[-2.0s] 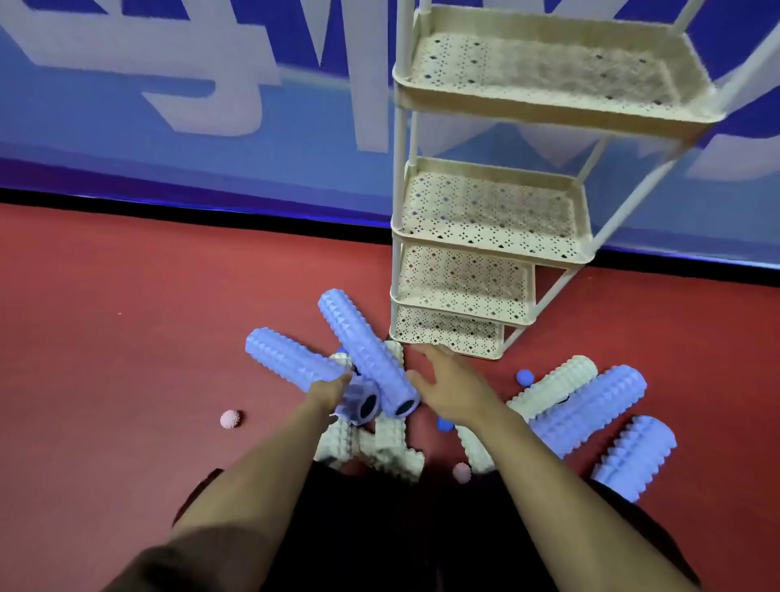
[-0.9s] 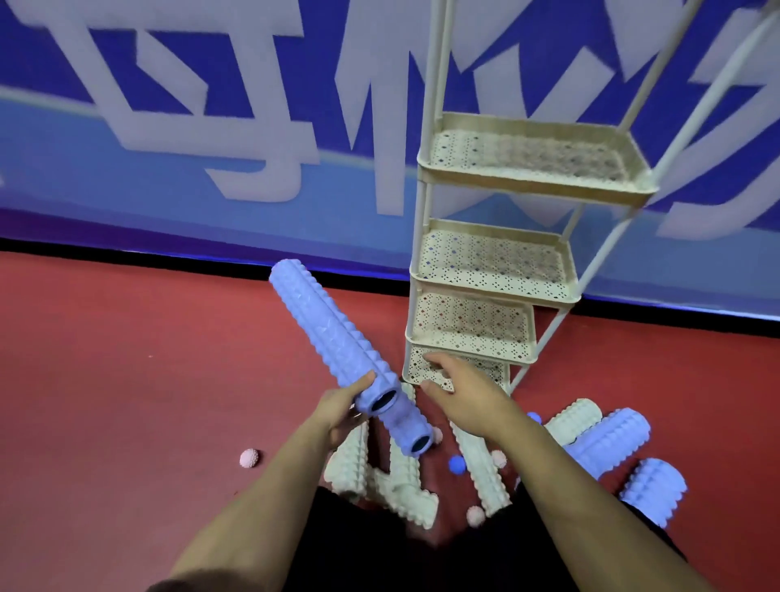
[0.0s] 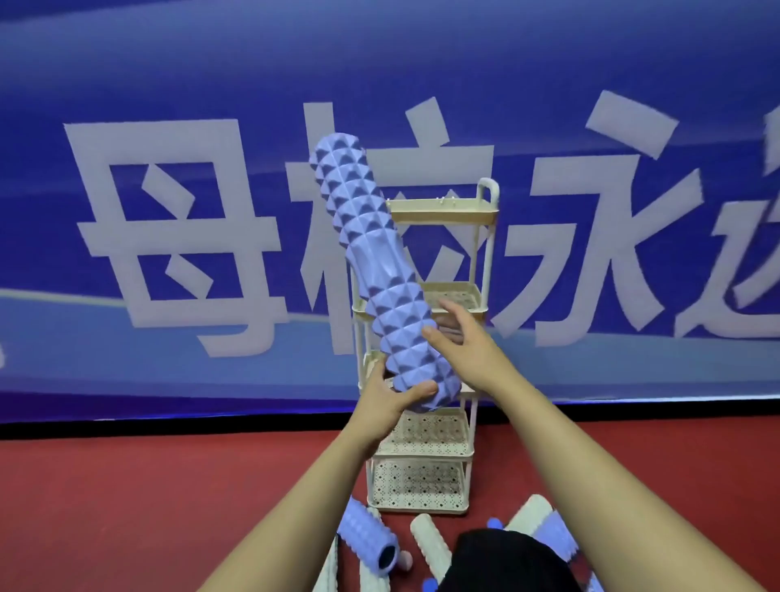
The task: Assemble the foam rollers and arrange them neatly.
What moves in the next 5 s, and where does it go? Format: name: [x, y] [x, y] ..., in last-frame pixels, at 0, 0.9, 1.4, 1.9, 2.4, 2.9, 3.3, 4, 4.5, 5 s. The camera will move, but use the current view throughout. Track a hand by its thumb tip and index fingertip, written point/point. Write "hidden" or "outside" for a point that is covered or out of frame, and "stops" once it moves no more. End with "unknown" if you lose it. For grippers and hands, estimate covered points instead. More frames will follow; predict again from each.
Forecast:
long blue foam roller: [384, 269] [570, 324] [580, 399] [586, 477] [566, 484] [560, 487] stops
long blue foam roller: [555, 537] [555, 537] [555, 537] [545, 543] [518, 535] [514, 533] [511, 522] [517, 519] [518, 505] [520, 499]
long blue foam roller: [589, 575] [589, 575] [589, 575] [589, 575] [589, 575] [589, 575] [575, 566] [587, 577] [589, 492] [584, 499]
left hand: [434, 389]/[414, 358] [585, 439]/[570, 409] [555, 477]/[536, 456] [551, 580]/[517, 554] [521, 567]/[492, 555] [515, 567]/[494, 553] [513, 558]/[493, 545] [524, 550]/[493, 532] [523, 538]/[494, 520] [529, 527]/[499, 517]
right hand: [423, 328]/[434, 300] [572, 412]/[574, 404] [585, 460]/[595, 463] [586, 528]/[599, 547] [565, 524]/[582, 548] [562, 550]/[572, 552] [571, 548]/[588, 551] outside [580, 506]/[607, 516] [583, 514]/[607, 516]

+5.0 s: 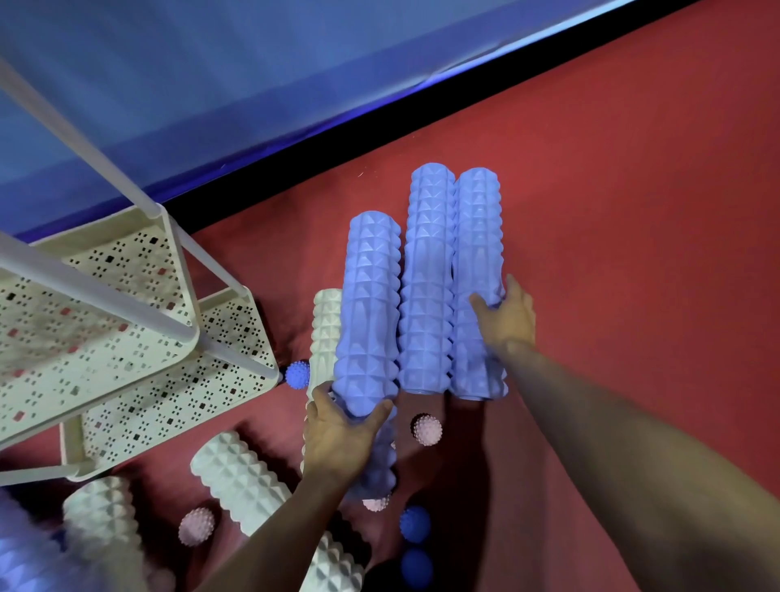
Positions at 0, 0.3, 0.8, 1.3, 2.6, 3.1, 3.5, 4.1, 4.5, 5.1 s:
long blue foam roller: [428, 278] [428, 278] [428, 278] [426, 298] [413, 316] stops
long blue foam roller: [368, 342] [388, 302] [547, 259] [518, 273] [515, 287] stops
long blue foam roller: [479, 281] [486, 277] [486, 277] [476, 290] [464, 294] stops
long blue foam roller: [27, 555] [27, 555] [27, 555] [27, 555] [27, 555] [27, 555] [27, 555] [8, 576] [30, 560] [28, 541]
left hand: [393, 401]/[338, 383] [419, 376]/[366, 356] [426, 350]/[398, 328] [458, 389]/[425, 349] [359, 401]/[351, 360] outside unknown
right hand: [475, 297]/[508, 278] [401, 316]/[420, 308] [525, 289]/[561, 271] [522, 305]/[540, 271] [433, 349]/[448, 315] outside/[50, 389] unknown

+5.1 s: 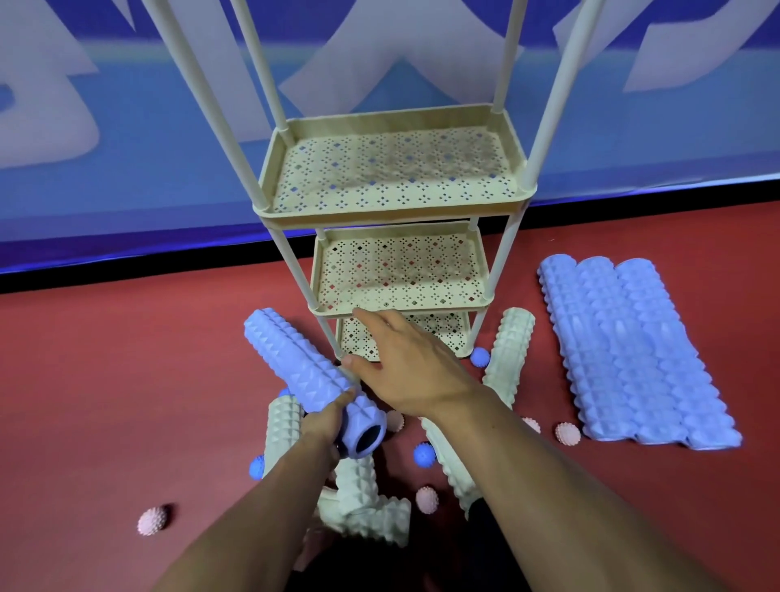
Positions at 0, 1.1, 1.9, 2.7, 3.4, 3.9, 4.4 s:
long blue foam roller: [313, 381] outside hidden outside [696, 313] [656, 323] [670, 325]
left hand: [359, 392]/[347, 409] [8, 380]/outside unknown

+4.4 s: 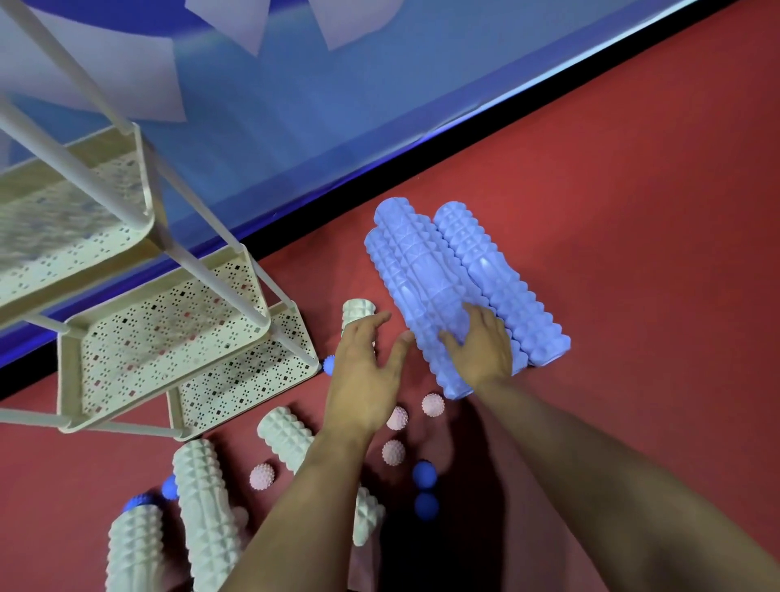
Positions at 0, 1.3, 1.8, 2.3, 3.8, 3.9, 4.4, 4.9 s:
short white foam roller: [356, 320] [329, 366] [331, 322] [442, 307] [512, 407] [511, 403] [511, 403] [519, 399]
short white foam roller: [302, 458] [302, 458] [302, 458] [302, 458] [302, 458] [302, 458] [302, 458] [336, 492]
left hand: [409, 332]/[393, 310] [302, 376]/[289, 363] [321, 336]/[296, 348] [350, 294]/[365, 325] [421, 313]/[395, 306] [424, 318]/[396, 310] [406, 324]/[380, 317] [330, 353]/[315, 343]
right hand: [445, 333]/[463, 315] [337, 403]/[347, 408] [347, 367]/[336, 359] [420, 348]/[452, 322] [507, 399]/[504, 413] [505, 402]/[502, 410] [474, 419]/[491, 415] [334, 485]/[352, 458]

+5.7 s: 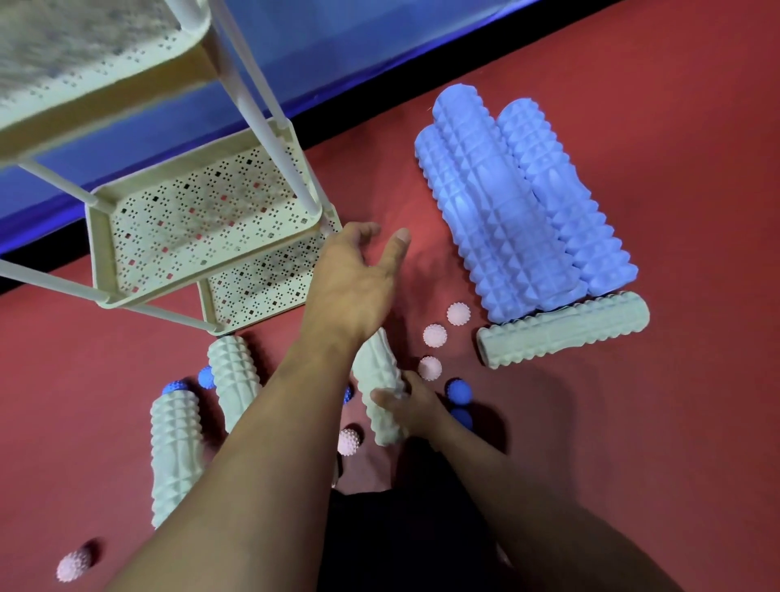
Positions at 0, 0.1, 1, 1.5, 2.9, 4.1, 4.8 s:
short white foam roller: [379, 385] [391, 340] outside [689, 413] [595, 377] hidden hidden
short white foam roller: [236, 385] [236, 385] [236, 385] [236, 385] [236, 385] [236, 385] [242, 407]
left hand: [406, 227]/[383, 227] [414, 222]/[388, 224] [733, 250]/[686, 298] [641, 227]/[607, 191] [600, 210]/[561, 188] outside outside
right hand: [372, 397]/[383, 396] [383, 377]/[388, 378] [736, 287]/[624, 286] [632, 371]/[587, 379] [570, 381]/[560, 395] [42, 533]/[84, 444] [199, 482]/[248, 422]

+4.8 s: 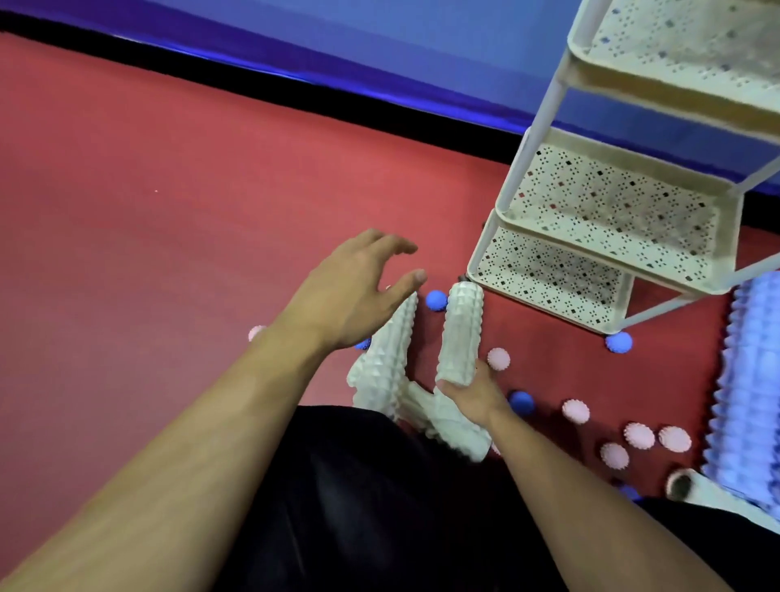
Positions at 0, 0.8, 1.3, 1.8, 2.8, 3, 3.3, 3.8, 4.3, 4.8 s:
short white foam roller: [459, 348] [480, 327] outside hidden outside outside outside outside outside outside
left hand: [422, 270]/[414, 248] [455, 249]/[437, 232] outside/[694, 67] unknown
right hand: [435, 382]/[468, 366] [470, 391]/[498, 349] outside unknown

